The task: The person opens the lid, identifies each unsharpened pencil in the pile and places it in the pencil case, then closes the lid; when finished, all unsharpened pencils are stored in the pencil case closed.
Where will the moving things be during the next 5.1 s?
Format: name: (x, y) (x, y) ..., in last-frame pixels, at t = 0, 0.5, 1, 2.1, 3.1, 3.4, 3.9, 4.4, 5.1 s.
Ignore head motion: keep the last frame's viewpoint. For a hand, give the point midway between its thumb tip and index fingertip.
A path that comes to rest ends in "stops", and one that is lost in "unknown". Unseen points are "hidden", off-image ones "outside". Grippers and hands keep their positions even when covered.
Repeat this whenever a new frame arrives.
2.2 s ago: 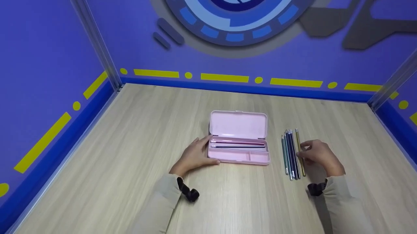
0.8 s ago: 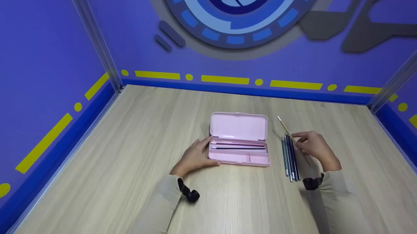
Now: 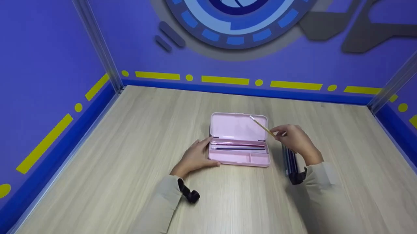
yellow pencil: (270, 133) (254, 135) (242, 142) (237, 150) stops
right hand: (275, 137) (260, 139) (247, 145) (246, 147) (286, 144) (292, 148) (296, 153) (300, 153) (301, 152)

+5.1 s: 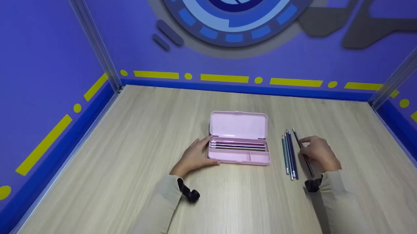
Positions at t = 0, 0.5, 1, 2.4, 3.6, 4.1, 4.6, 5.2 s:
dark navy pencil: (303, 152) (302, 150) (300, 145) (257, 133) (236, 149) stops
right hand: (302, 149) (301, 149) (298, 143) (259, 137) (240, 146) (243, 145) (261, 141) (287, 143)

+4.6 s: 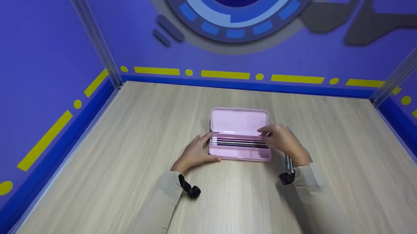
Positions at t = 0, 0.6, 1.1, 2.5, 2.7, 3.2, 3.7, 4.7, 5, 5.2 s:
black pencil: (294, 151) (294, 151) (295, 151) (304, 149) (304, 150) (304, 149) (300, 139) (275, 130) (265, 130) (258, 132)
right hand: (262, 138) (288, 140) (295, 147) (303, 146) (302, 147) (302, 147) (300, 139) (276, 130) (268, 132) (261, 134)

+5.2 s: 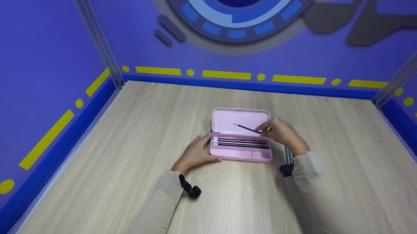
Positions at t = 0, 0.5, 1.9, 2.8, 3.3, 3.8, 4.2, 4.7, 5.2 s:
black pencil: (259, 133) (244, 138) (240, 143) (240, 143) (240, 143) (240, 143) (240, 143) (240, 143) hidden
right hand: (262, 135) (249, 140) (244, 137) (256, 115) (255, 117) (258, 118) (257, 124) (258, 136) (256, 151)

